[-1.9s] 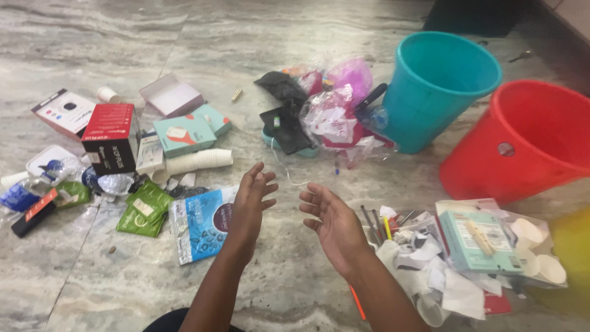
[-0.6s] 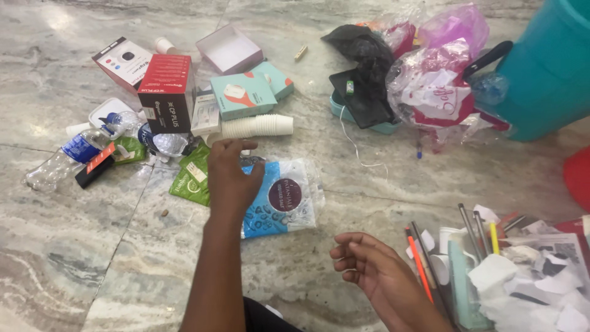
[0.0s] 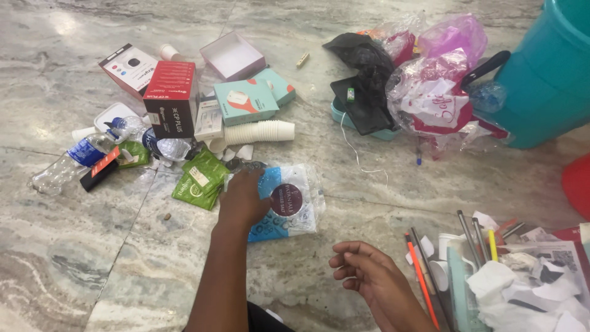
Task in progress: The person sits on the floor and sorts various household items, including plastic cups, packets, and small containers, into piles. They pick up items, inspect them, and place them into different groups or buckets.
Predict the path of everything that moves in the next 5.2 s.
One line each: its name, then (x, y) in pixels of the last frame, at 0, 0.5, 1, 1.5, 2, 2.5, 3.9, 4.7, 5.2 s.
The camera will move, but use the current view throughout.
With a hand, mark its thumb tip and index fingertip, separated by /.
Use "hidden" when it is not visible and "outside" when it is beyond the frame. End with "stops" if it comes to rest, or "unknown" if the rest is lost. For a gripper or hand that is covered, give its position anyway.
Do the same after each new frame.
blue and white salt packet: (275, 203) (305, 236) (304, 240) (315, 228) (337, 223) (347, 217) (406, 68) (416, 61) (417, 59)
left hand: (272, 201)/(262, 167) (284, 203)/(274, 186) (289, 209)/(283, 197) (298, 198)/(297, 199) (304, 191)/(304, 185) (311, 187)/(314, 182) (255, 138)/(262, 138) (253, 137)/(261, 138) (255, 145)/(250, 136)
right hand: (350, 256)/(336, 251) (359, 251)/(347, 247) (341, 263)/(334, 254) (354, 249)/(368, 234) (362, 245)/(366, 228) (373, 242)/(376, 225) (408, 100)/(418, 92) (400, 80)/(436, 61) (332, 214)/(342, 191)

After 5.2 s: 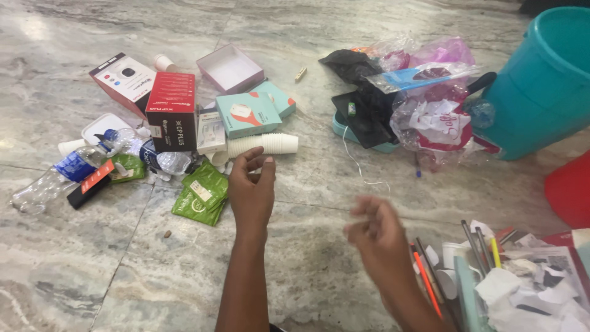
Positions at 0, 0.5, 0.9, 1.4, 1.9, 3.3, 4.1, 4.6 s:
small blue cylinder: hidden hidden hidden hidden (340, 217) (440, 125) hidden hidden
clear and red plastic bag: (433, 118) (433, 118) (433, 118) (433, 118) (433, 118) (445, 111) (446, 89) (446, 89)
left hand: (270, 160)/(263, 150) (232, 181)/(226, 171) (238, 200)/(238, 182) (268, 219)/(263, 208) (320, 199)/(337, 183) (363, 117)/(402, 103) (346, 110)/(387, 115) (333, 154)/(373, 151)
right hand: (350, 229)/(357, 206) (332, 284)/(325, 265) (327, 291)/(321, 270) (325, 292)/(321, 275) (410, 226)/(378, 211) (501, 115)/(444, 110) (499, 116)/(432, 125) (474, 159)/(413, 158)

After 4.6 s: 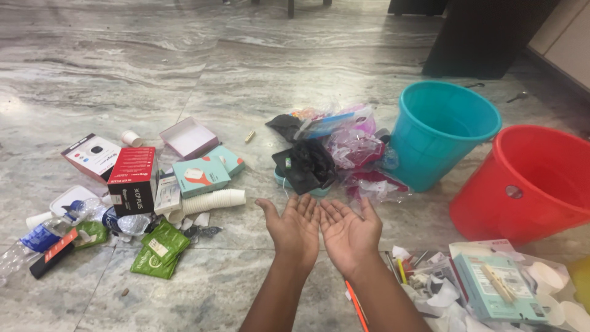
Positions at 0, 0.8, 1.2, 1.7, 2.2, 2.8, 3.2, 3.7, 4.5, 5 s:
green sachet with white sticker: (166, 242) (166, 242) (166, 242) (151, 223) (170, 229) (185, 230) (215, 232) (258, 233) (293, 247) (306, 238)
left hand: (256, 202)/(299, 195) (263, 220)/(255, 202) (200, 220)/(186, 204) (206, 238)/(171, 217) (217, 242)/(198, 237) (204, 241)/(195, 229) (198, 229)/(197, 218) (248, 230)/(263, 217) (273, 227)/(285, 232) (278, 217)/(295, 218)
right hand: (366, 197)/(329, 199) (300, 266)/(292, 254) (288, 274)/(278, 269) (272, 296)/(268, 286) (270, 293)/(265, 284) (270, 293)/(266, 284) (271, 291)/(267, 282) (309, 254)/(303, 245) (326, 244)/(314, 237) (338, 236)/(325, 228)

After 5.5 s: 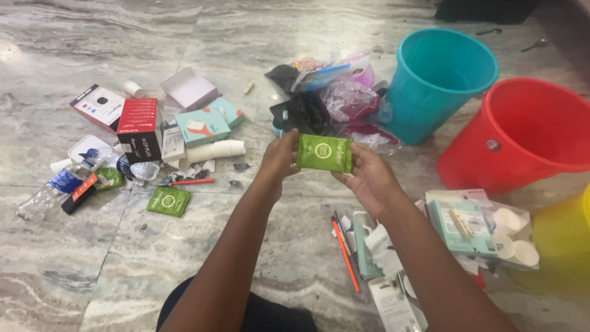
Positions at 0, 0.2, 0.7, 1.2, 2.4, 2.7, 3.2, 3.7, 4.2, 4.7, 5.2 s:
green sachet with white sticker: (324, 153) (329, 148) (328, 101) (320, 130) stops
green sachet: (169, 201) (169, 201) (169, 201) (169, 201) (169, 201) (179, 192) (183, 192) (220, 212) (240, 220) (250, 239) (250, 239)
left hand: (295, 132)/(303, 139) (298, 128)/(306, 135) (297, 76)/(292, 79) (275, 116)/(278, 120) (210, 185)/(205, 174) (201, 208)/(188, 192) (194, 216)/(188, 198) (220, 219)/(214, 208) (226, 198)/(209, 186) (92, 127)/(60, 119) (49, 134)/(35, 140)
right hand: (355, 144)/(343, 144) (358, 140)/(347, 139) (355, 99)/(343, 100) (343, 142)/(335, 145) (262, 195)/(257, 193) (249, 210)/(246, 207) (250, 220)/(247, 218) (256, 230)/(253, 227) (248, 217)/(251, 206) (218, 127)/(229, 107) (222, 109)/(238, 97)

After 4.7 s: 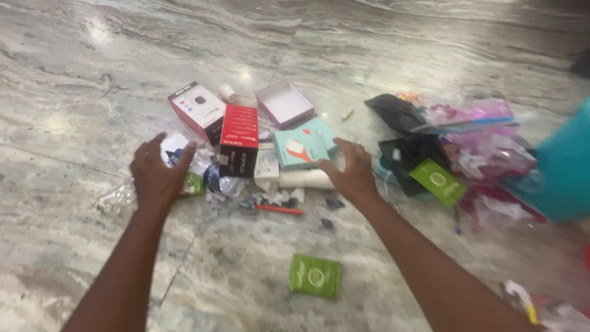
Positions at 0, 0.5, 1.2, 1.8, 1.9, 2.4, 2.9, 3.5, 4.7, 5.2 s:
green sachet: (315, 276) (315, 276) (315, 276) (315, 276) (315, 276) (315, 276) (315, 276) (335, 329) (360, 283) (368, 271)
red and black CP Plus box: (239, 140) (239, 140) (233, 157) (249, 167) (248, 172) stops
teal and orange box lid: (301, 148) (301, 148) (293, 184) (285, 255) (285, 267) (283, 319) stops
teal and orange box: (322, 133) (322, 133) (302, 157) (298, 206) (297, 217) (299, 238) stops
stack of white paper cups: (307, 179) (307, 179) (312, 206) hidden hidden hidden (325, 285) stops
small white printed box: (266, 163) (266, 163) (257, 195) (237, 249) (235, 259) (232, 282) stops
clear bottle with bright blue label: (120, 196) (120, 196) (181, 210) (181, 271) (180, 282) (166, 302) (150, 326) stops
clear bottle with navy label: (218, 180) (218, 180) (220, 197) (211, 231) (208, 241) (201, 268) stops
orange and black package: (171, 210) (171, 210) (189, 235) (194, 291) (195, 302) outside stops
crumpled green sachet: (192, 184) (192, 184) (201, 199) hidden hidden hidden (163, 290) stops
red pen: (279, 209) (279, 209) (278, 223) hidden hidden hidden hidden hidden hidden hidden
left hand: (194, 148)/(162, 134) (141, 143)/(124, 147) (198, 173)/(191, 178) (199, 230)/(190, 229) (196, 238)/(186, 240) (192, 242)/(173, 229) (351, 275)/(334, 262) (350, 262)/(336, 256) (371, 261)/(360, 262) (342, 237)/(357, 249)
right hand: (322, 163)/(337, 140) (318, 138)/(334, 125) (291, 172)/(306, 160) (284, 230)/(301, 209) (282, 242)/(300, 219) (316, 240)/(328, 222) outside/(352, 303) outside/(359, 331) (415, 292)/(393, 287) (442, 283)/(397, 273)

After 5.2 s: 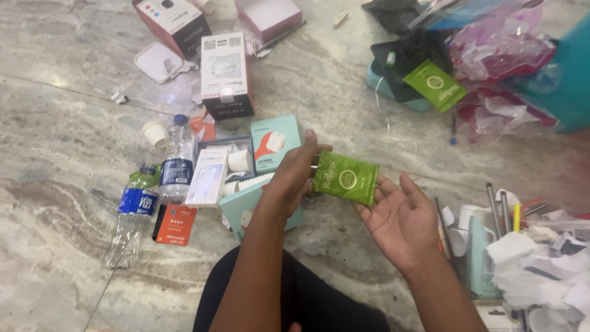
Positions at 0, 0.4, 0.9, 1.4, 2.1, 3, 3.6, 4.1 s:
green sachet: (347, 179) (355, 177) (400, 148) (446, 90) (429, 63) stops
left hand: (310, 132)/(330, 151) (315, 139)/(333, 151) (374, 118)/(387, 125) (425, 54)/(423, 66) (414, 42)/(408, 47) (348, 122)/(344, 113) (298, 160)/(287, 141) (286, 158)/(275, 137)
right hand: (404, 173)/(364, 168) (412, 177)/(380, 168) (474, 147)/(443, 142) (513, 79)/(491, 79) (481, 86)/(471, 79) (419, 142)/(404, 130) (339, 193)/(329, 174) (333, 195)/(323, 178)

